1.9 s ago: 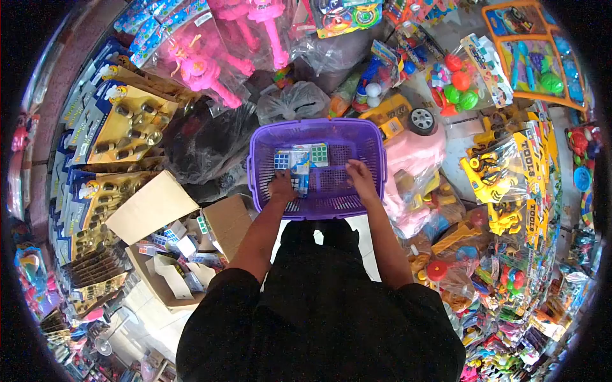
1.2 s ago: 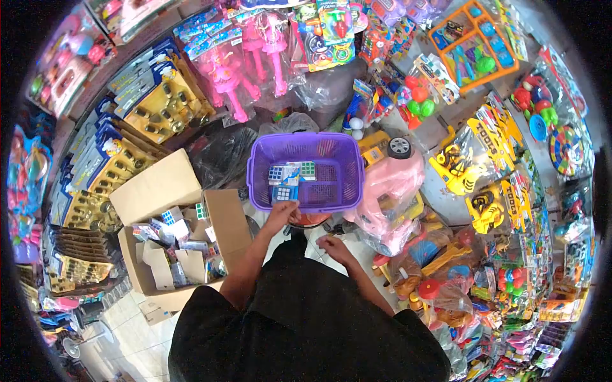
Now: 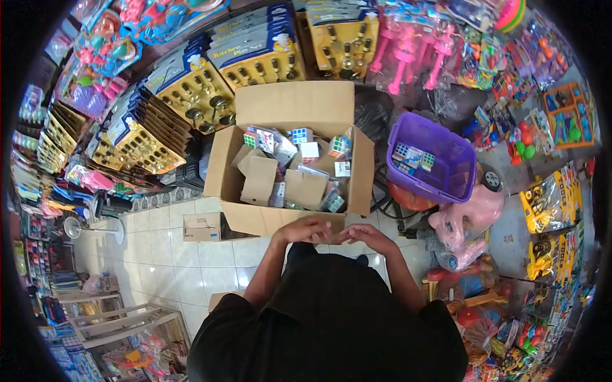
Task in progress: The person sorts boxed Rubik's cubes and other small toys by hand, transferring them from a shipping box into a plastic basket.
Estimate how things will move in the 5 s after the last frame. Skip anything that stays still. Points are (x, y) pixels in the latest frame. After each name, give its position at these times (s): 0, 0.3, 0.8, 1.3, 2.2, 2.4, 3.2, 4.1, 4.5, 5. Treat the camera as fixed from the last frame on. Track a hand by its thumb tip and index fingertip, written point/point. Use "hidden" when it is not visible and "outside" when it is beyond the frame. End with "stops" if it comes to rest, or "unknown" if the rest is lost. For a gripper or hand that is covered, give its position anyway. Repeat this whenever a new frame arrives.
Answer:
blue carded cube, blue and yellow faces: hidden hidden (237, 183) (247, 168) (220, 184) (220, 183) (243, 191) (237, 191) (241, 189) (283, 182)
blue carded cube, green face: hidden hidden hidden hidden hidden (245, 158) (245, 165) (233, 168) (240, 166) (296, 155)
cardboard divider piece: (259, 180) (259, 180) (254, 171) (255, 169) (255, 167) (254, 167) hidden hidden hidden hidden
left hand: (329, 225)/(328, 234) (261, 178)/(257, 172) (265, 189)/(249, 172) (234, 177)/(238, 165) (207, 174)/(214, 173) (206, 174)/(213, 172) (225, 160)/(235, 153) (217, 169)/(219, 163) (224, 166)/(227, 160) (283, 162)/(284, 151)
right hand: (350, 233)/(342, 235) (298, 187)/(296, 182) (269, 197)/(264, 182) (264, 173)/(267, 162) (254, 162)/(264, 153) (254, 166)/(259, 160) (253, 176)/(248, 171) (294, 182)/(298, 159) (307, 184)/(311, 165) (308, 168)/(309, 155)

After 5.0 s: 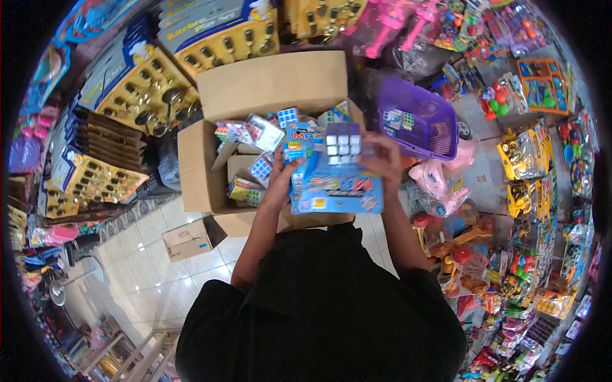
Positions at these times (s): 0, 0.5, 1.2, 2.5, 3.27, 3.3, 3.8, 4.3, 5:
blue carded cube, blue and yellow faces: (297, 181) (389, 169) (414, 152) (405, 141) (419, 134) (421, 134) (428, 128) (403, 120) (424, 125)
blue carded cube, green face: (301, 145) (409, 158) (430, 147) (395, 118) (419, 115) (423, 115) (445, 114) (428, 134) (422, 146)
blue carded cube, blue face: (340, 170) (431, 202) (462, 178) (408, 139) stops
left hand: (296, 159)/(289, 144) (398, 175)/(391, 162) (423, 159)/(416, 147) (393, 115)/(380, 111) (413, 106)/(402, 102) (416, 107)/(405, 101) (435, 112)/(419, 104) (400, 103)/(389, 104) (427, 110)/(414, 108)
right hand: (351, 171)/(356, 159) (438, 222)/(444, 214) (466, 191)/(475, 164) (414, 142)/(403, 135) (424, 124)/(420, 124) (429, 119)/(424, 119) (449, 128)/(447, 112) (433, 146)/(431, 129) (440, 122)/(433, 112)

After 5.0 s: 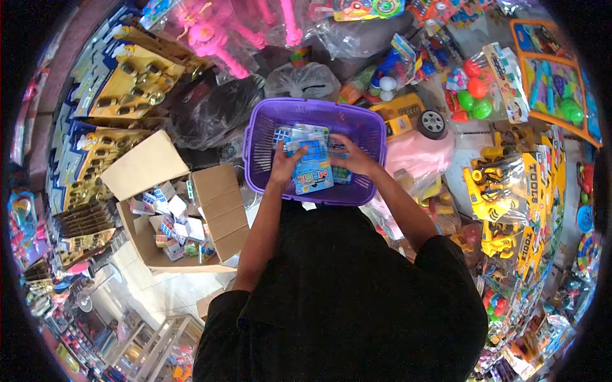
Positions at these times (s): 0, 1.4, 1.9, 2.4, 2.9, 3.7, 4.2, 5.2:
blue carded cube, blue and yellow faces: (311, 164) (345, 141) stops
white cube pack, yellow face: hidden hidden hidden (212, 250) (212, 250) (212, 250) (212, 250) (188, 248)
left hand: (305, 147)/(296, 141) (315, 179)/(311, 162) (308, 174)/(306, 166) (310, 232)/(308, 228) (292, 263)/(290, 259) (259, 289)/(256, 285) (214, 294)/(214, 289) (156, 257)/(157, 256)
right hand: (328, 161)/(330, 138) (337, 141)/(353, 131) (338, 156)/(346, 148) (315, 237)/(317, 231) (319, 260)/(320, 258) (305, 291)/(305, 287) (244, 295)/(242, 286) (187, 255)/(186, 242)

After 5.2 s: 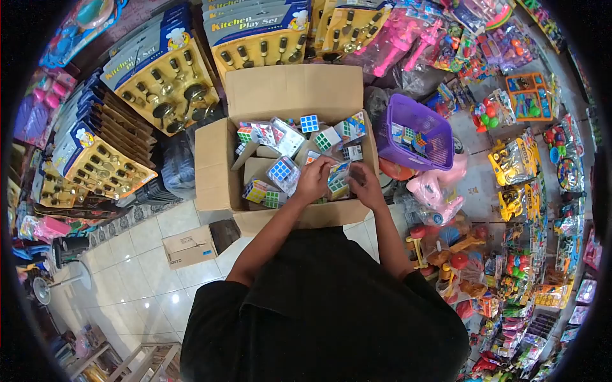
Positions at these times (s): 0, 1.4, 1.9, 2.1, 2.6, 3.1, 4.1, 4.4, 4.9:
white cube pack, yellow face: (338, 180) (277, 162) (293, 182) (291, 185) (304, 174) hidden hidden (313, 170) (398, 174)
Magic cube blister pack, red face: (317, 161) (318, 169) (315, 163) (311, 167) (325, 177) (312, 167) (291, 168) (332, 179) (407, 183)
white cube pack, white face: (351, 127) (351, 127) (351, 127) (351, 127) (351, 127) (351, 127) (372, 140) (385, 168) (434, 183)
left hand: (329, 164)/(332, 162) (268, 167)/(271, 159) (275, 166)/(290, 167) (271, 165)/(292, 166) (303, 184)/(306, 168) (299, 179)/(294, 159) (277, 183)/(276, 163) (319, 192)/(313, 171) (408, 195)/(396, 174)
right hand: (348, 180)/(354, 164) (333, 170)/(331, 165) (338, 165)/(334, 158) (339, 170)/(334, 162) (344, 161)/(339, 154) (361, 140)/(364, 137) (394, 142)/(384, 138) (407, 157)/(388, 153) (449, 189)/(443, 175)

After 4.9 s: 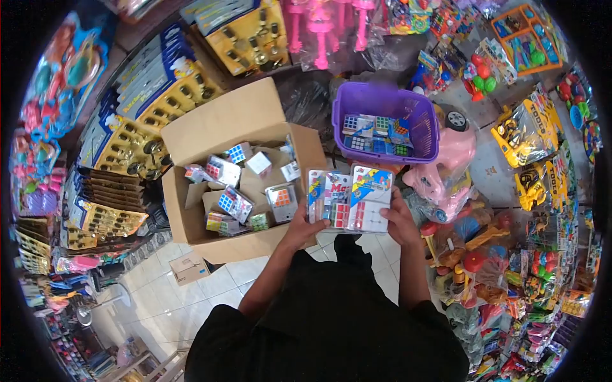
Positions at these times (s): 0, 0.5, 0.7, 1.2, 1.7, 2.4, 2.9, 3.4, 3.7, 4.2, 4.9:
white cube pack, yellow face: (317, 196) (389, 192) (395, 182) (409, 131) (400, 129) (397, 135) (403, 143) stops
Magic cube blister pack, red face: (338, 202) (408, 200) (416, 190) (422, 135) hidden hidden (392, 110) (378, 125) (384, 143) stops
white cube pack, white face: (370, 200) (427, 197) (431, 190) (440, 133) (422, 115) (416, 127) (416, 99) (411, 108) (403, 111) (371, 121) (359, 138)
left hand: (329, 221)/(318, 195) (395, 213)/(387, 193) (402, 205)/(392, 183) (413, 150)/(403, 134) (405, 136)/(394, 132) (402, 144)/(388, 139) (399, 120)/(400, 118) (364, 136)/(365, 132) (373, 150)/(368, 149) (373, 118)/(364, 115) (363, 142)/(345, 132)
right hand: (382, 210)/(381, 186) (440, 204)/(428, 193) (440, 201)/(422, 196) (449, 142)/(433, 140) (427, 114)/(418, 121) (418, 127)/(411, 130) (419, 103)/(417, 103) (412, 114)/(412, 116) (404, 118)/(404, 119) (373, 135)/(377, 132) (383, 143)/(383, 139)

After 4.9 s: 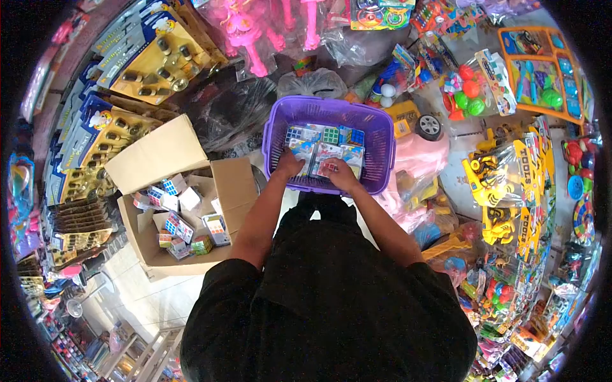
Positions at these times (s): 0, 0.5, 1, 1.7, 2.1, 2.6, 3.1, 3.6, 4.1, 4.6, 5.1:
Magic cube blister pack, blue face: (178, 227) (178, 227) (178, 227) (178, 227) (178, 227) (180, 229) (172, 227) (159, 238) (139, 236) (136, 235) (154, 236)
Magic cube blister pack, green face: (164, 199) (164, 199) (164, 199) (164, 199) (164, 199) (164, 199) (164, 199) (164, 199) (165, 192) (150, 205) (155, 245)
left hand: (304, 162)/(287, 146) (304, 192)/(306, 195) (305, 263)/(300, 258) (247, 286)/(246, 281) (166, 275)/(172, 268) (172, 238)/(164, 223) (163, 239)/(156, 230) (146, 252)/(146, 237) (134, 254)/(132, 244) (132, 253)/(129, 242) (145, 250)/(146, 234)
right hand: (323, 169)/(325, 163) (328, 224)/(329, 218) (321, 269)/(316, 264) (267, 287)/(269, 279) (194, 290)/(193, 283) (180, 244)/(189, 229) (173, 238)/(178, 224) (151, 239)/(152, 230) (161, 207)/(162, 201) (150, 203)/(152, 199) (150, 234)/(152, 230)

